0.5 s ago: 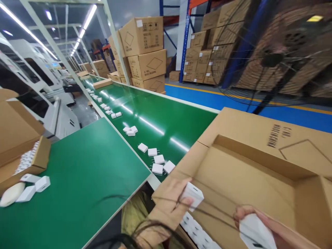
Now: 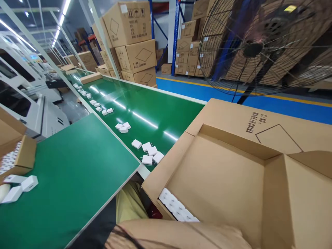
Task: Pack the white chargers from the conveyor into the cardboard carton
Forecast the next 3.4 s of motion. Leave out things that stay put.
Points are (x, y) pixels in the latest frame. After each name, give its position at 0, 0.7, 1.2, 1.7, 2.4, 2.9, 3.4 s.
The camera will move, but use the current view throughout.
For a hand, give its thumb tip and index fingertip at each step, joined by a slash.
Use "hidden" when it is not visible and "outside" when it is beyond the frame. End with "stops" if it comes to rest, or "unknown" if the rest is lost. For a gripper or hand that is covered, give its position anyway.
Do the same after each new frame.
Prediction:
pair of white chargers: hidden (143, 149) (143, 144) (144, 150) (167, 182) (195, 192) hidden
stack of white chargers: hidden (156, 156) (156, 150) (155, 145) hidden hidden hidden

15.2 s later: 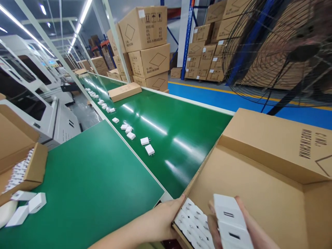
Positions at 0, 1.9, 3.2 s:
pair of white chargers: (147, 145) (155, 153) (167, 155)
right hand: (233, 194)/(216, 220) (164, 154)/(159, 152) (175, 155)/(167, 152)

